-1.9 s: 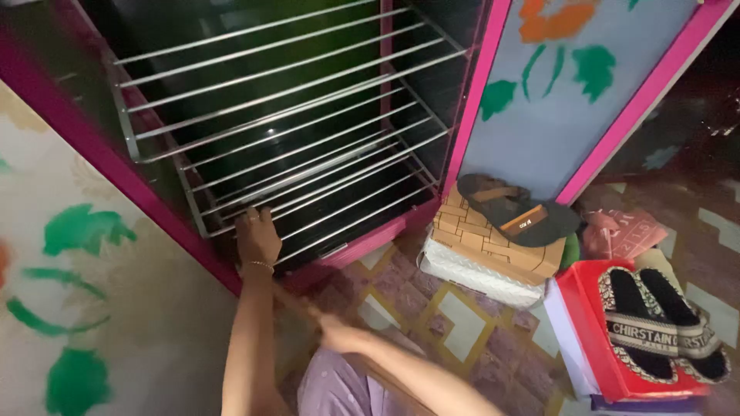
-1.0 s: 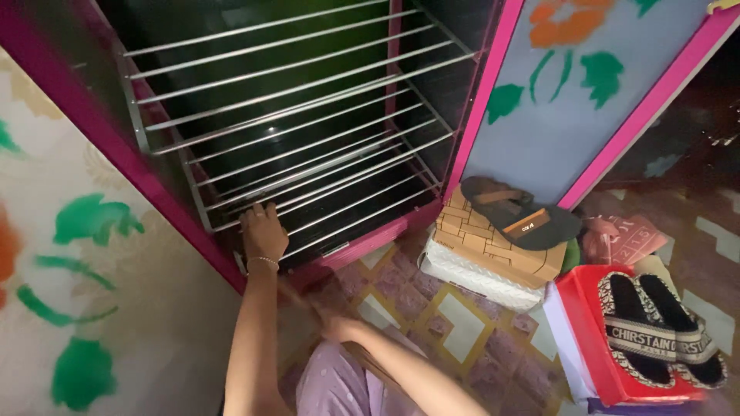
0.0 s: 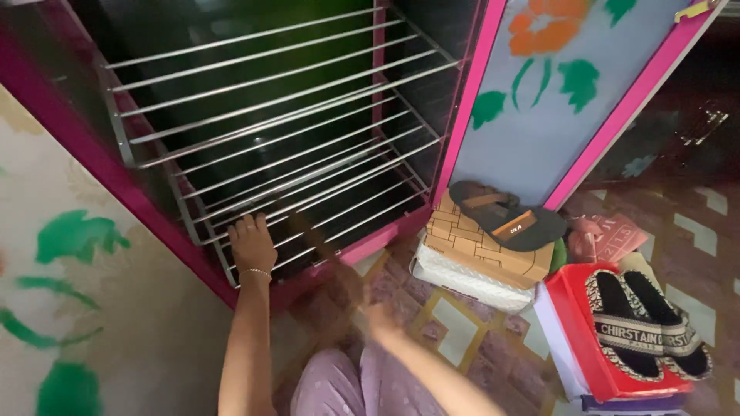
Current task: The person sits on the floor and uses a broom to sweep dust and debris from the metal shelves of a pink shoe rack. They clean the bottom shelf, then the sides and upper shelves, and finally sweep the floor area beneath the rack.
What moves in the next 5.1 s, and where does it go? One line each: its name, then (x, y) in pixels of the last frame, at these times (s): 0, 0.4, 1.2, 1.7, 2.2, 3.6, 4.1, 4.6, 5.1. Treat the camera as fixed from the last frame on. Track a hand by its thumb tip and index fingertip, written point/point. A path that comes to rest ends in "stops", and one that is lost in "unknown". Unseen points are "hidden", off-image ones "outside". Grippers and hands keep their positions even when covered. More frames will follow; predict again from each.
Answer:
brown stick broom: (370, 310) (366, 299) (350, 335) (423, 302) (412, 329) (479, 399) (504, 401) (503, 398) (451, 374)
left hand: (260, 238)/(258, 215) (260, 240)/(256, 219) (262, 241)/(259, 218) (263, 245)/(261, 219) (268, 245)/(261, 220) (407, 366)/(410, 358) (431, 365)/(436, 354) (430, 356)/(433, 346) (380, 340)/(381, 332)
right hand: (366, 311)/(368, 286) (351, 288)/(360, 266) (342, 320)/(340, 303) (415, 296)/(426, 286) (409, 319)/(409, 305) (488, 411)/(453, 376) (517, 413)/(479, 375) (516, 409)/(479, 369) (450, 376)/(422, 350)

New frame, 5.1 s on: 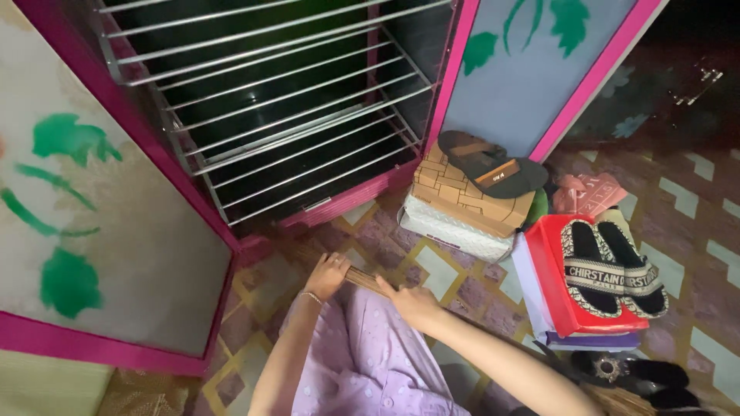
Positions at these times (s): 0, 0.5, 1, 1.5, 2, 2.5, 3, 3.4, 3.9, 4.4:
brown stick broom: (407, 300) (417, 301) (419, 293) (409, 293) (411, 249) (396, 254) (376, 248) (382, 235) (388, 223) (377, 230)
left hand: (345, 272)/(348, 265) (360, 271)/(365, 262) (359, 266)/(361, 259) (357, 266)/(356, 256) (302, 243)/(307, 219) (286, 226)/(274, 197) (286, 226)/(282, 209) (280, 226)/(273, 205) stops
right hand: (403, 300)/(380, 277) (418, 302)/(393, 277) (424, 305)/(393, 271) (412, 298)/(385, 267) (405, 241)/(412, 230) (393, 232)/(400, 240) (366, 232)/(370, 222) (379, 223)/(378, 217) (387, 207)/(389, 208) (371, 207)/(374, 208)

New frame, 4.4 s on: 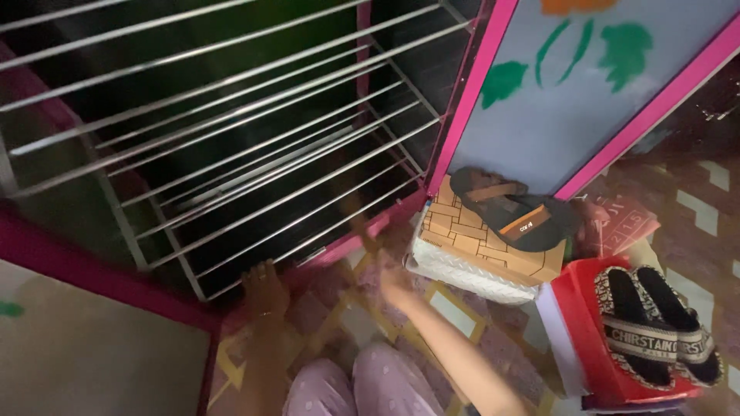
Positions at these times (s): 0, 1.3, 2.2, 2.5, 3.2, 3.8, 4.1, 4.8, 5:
brown stick broom: (388, 277) (394, 291) (349, 320) (345, 319) (366, 318) (383, 311) (363, 336) (408, 334) (405, 348)
left hand: (275, 277)/(267, 259) (280, 282)/(272, 261) (260, 280)/(253, 263) (255, 280)/(250, 271) (255, 299)/(251, 285) (246, 313)/(243, 304) (256, 309)/(250, 304) (257, 308)/(251, 301) (260, 306)/(255, 299)
right hand: (382, 253)/(383, 249) (386, 290)/(383, 271) (349, 319)/(333, 293) (341, 323)/(332, 287) (361, 317)/(356, 281) (377, 313)/(372, 290) (359, 331)/(347, 306) (405, 336)/(397, 301) (406, 344)/(390, 312)

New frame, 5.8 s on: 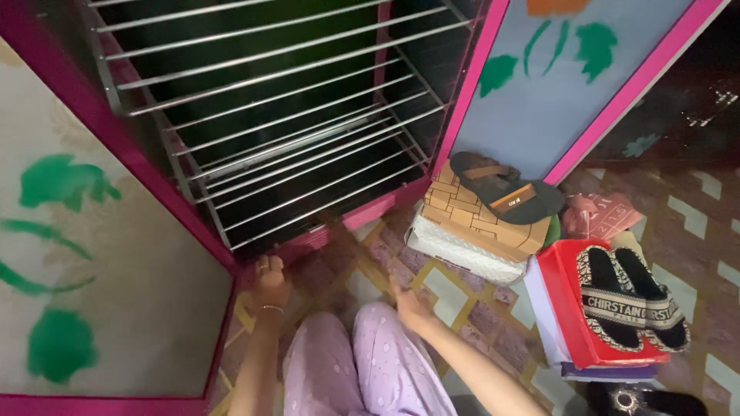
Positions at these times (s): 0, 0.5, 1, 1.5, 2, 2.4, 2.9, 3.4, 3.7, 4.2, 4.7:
brown stick broom: (405, 303) (392, 296) (399, 289) (402, 272) (400, 257) (393, 273) (408, 303) (403, 316) (424, 297) (418, 289) (382, 293)
left hand: (282, 273)/(277, 261) (284, 274)/(285, 260) (292, 265)/(280, 239) (289, 260)/(280, 240) (289, 261)/(279, 241) (291, 265)/(281, 239) (294, 262)/(279, 235) (292, 268)/(273, 237) (287, 267)/(270, 237) (286, 268)/(268, 237) (273, 264)/(259, 245)
right hand: (405, 298)/(393, 274) (388, 284)/(393, 271) (392, 274)/(395, 261) (394, 259)/(403, 243) (393, 243)/(398, 231) (388, 261)/(389, 236) (396, 305)/(396, 285) (403, 311)/(396, 288) (410, 301)/(415, 270) (405, 273)/(409, 264) (375, 287)/(377, 263)

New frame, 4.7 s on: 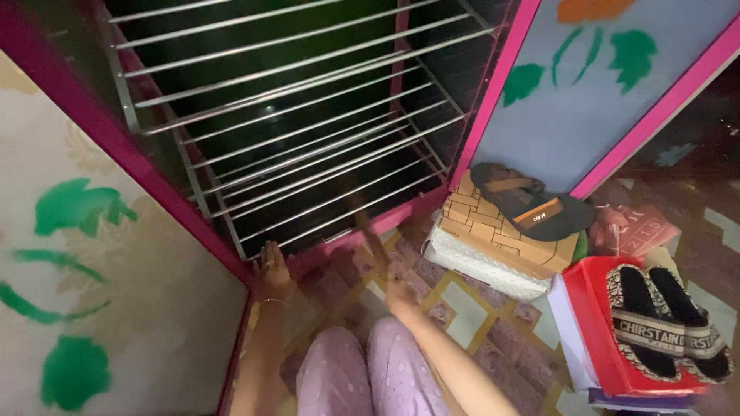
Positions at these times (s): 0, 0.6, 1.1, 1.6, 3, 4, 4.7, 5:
brown stick broom: (395, 294) (395, 317) (383, 321) (365, 320) (351, 304) (366, 298) (368, 309) (388, 295)
left hand: (288, 261)/(275, 242) (287, 270)/(282, 252) (279, 267)/(281, 258) (279, 278)/(281, 264) (280, 277)/(281, 271) (291, 279)/(289, 259) (287, 273)/(283, 263) (276, 264)/(272, 243)
right hand: (388, 287)/(391, 264) (389, 309)/(394, 299) (373, 311)/(375, 293) (366, 323)/(352, 291) (348, 300)/(340, 273) (360, 304)/(355, 276) (362, 307)/(355, 280) (381, 295)/(372, 270)

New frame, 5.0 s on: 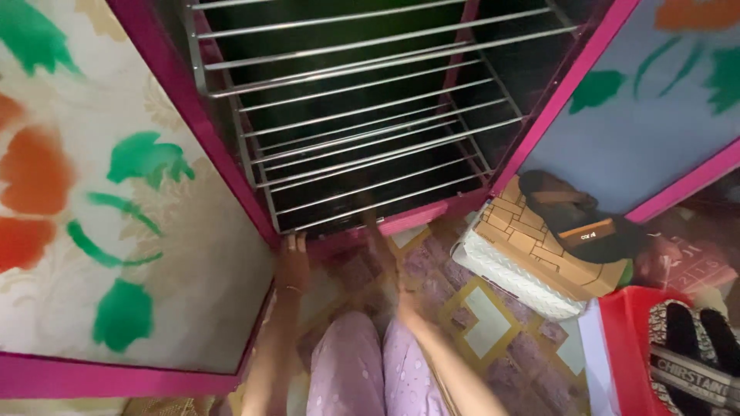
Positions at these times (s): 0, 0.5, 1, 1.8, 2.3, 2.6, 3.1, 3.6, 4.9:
brown stick broom: (407, 303) (439, 303) (410, 301) (435, 286) (441, 279) (433, 286) (407, 295) (389, 301) (429, 329)
left hand: (301, 253)/(300, 231) (322, 257)/(316, 231) (322, 265)/(318, 238) (336, 268)/(325, 242) (335, 271)/(330, 249) (331, 270)/(327, 249) (326, 276)/(327, 249) (327, 270)/(328, 248) (305, 286)/(303, 278)
right hand: (399, 301)/(395, 274) (431, 308)/(435, 271) (402, 291)/(407, 276) (425, 281)/(439, 255) (436, 268)/(441, 255) (429, 268)/(429, 261) (398, 284)/(395, 260) (387, 295)/(382, 277) (420, 325)/(418, 296)

